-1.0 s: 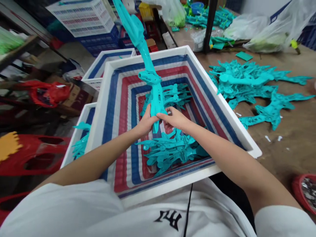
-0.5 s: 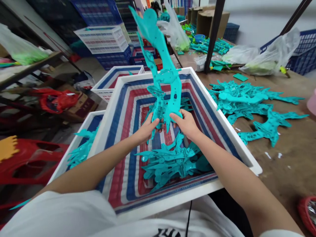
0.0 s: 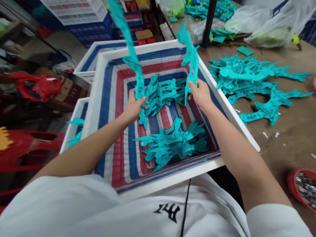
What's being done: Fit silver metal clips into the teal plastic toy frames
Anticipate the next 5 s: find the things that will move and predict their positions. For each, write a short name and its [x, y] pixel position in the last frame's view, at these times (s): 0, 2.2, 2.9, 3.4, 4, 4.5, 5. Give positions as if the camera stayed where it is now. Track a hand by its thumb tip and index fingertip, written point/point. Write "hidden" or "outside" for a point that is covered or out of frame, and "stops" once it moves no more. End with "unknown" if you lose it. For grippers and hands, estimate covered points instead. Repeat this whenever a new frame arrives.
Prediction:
teal plastic frame half: [191, 56] [219, 73] hidden hidden hidden hidden hidden
teal plastic frame half: hidden [150, 77] [150, 79] [174, 132] hidden hidden hidden
teal plastic frame half: hidden [153, 76] [181, 61] [245, 72] stops
teal plastic frame half: hidden hidden hidden hidden [164, 106] [146, 74] [143, 74]
teal plastic frame half: hidden hidden hidden hidden [165, 105] [148, 73] [187, 54]
left hand: [148, 97]/[139, 92] [147, 95]/[146, 90] [158, 104]/[158, 85] [156, 141]/[166, 133] [162, 110]/[159, 108] [160, 94]/[157, 89] [153, 102]/[157, 84]
right hand: [182, 75]/[192, 87] [159, 107]/[161, 97] [197, 77]/[190, 77] [218, 64]/[212, 49] [180, 76]/[175, 83] [157, 120]/[156, 96] [199, 70]/[183, 72]

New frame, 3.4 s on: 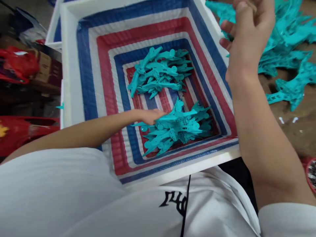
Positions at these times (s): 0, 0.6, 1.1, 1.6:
teal plastic frame half: hidden [162, 87] [132, 36] [127, 35]
teal plastic frame half: hidden [163, 85] [135, 33] outside
left hand: [157, 128]/[167, 118] [160, 92]/[157, 89] [155, 69]/[151, 62] [147, 82]/[151, 55]
right hand: [243, 17]/outside [184, 34]/[176, 50] [155, 105]/[151, 73] [215, 26]/[187, 34]

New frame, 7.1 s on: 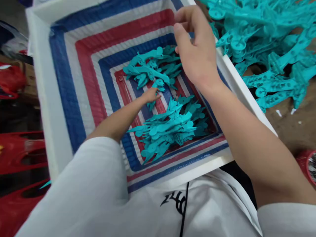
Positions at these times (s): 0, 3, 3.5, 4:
teal plastic toy frame: hidden [160, 90] [158, 99] [125, 67]
left hand: [170, 91]/[164, 93] [164, 95]/[160, 91] [152, 104]/[150, 105] [144, 122]/[140, 104]
right hand: [182, 26]/[172, 20] [156, 56]/[166, 73] [163, 68]/[173, 78] [138, 104]/[137, 86]

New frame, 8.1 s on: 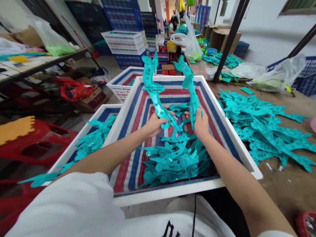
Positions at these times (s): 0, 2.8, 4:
left hand: [172, 120]/[169, 106] [163, 114]/[161, 115] [163, 169]/[172, 164]
right hand: [196, 106]/[193, 102] [172, 138]/[172, 116] [222, 97]/[213, 105]

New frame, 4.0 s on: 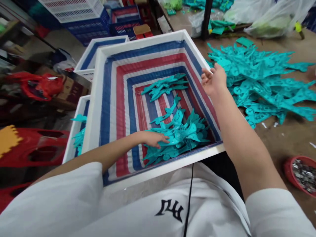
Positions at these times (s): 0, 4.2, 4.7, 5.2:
teal plastic frame half: hidden [199, 117] [194, 133] hidden
left hand: [161, 148]/[169, 142] [151, 139]/[157, 134] [161, 122]/[158, 121] [167, 119]/[163, 120]
right hand: [210, 54]/[200, 68] [244, 57]/[272, 47] unknown

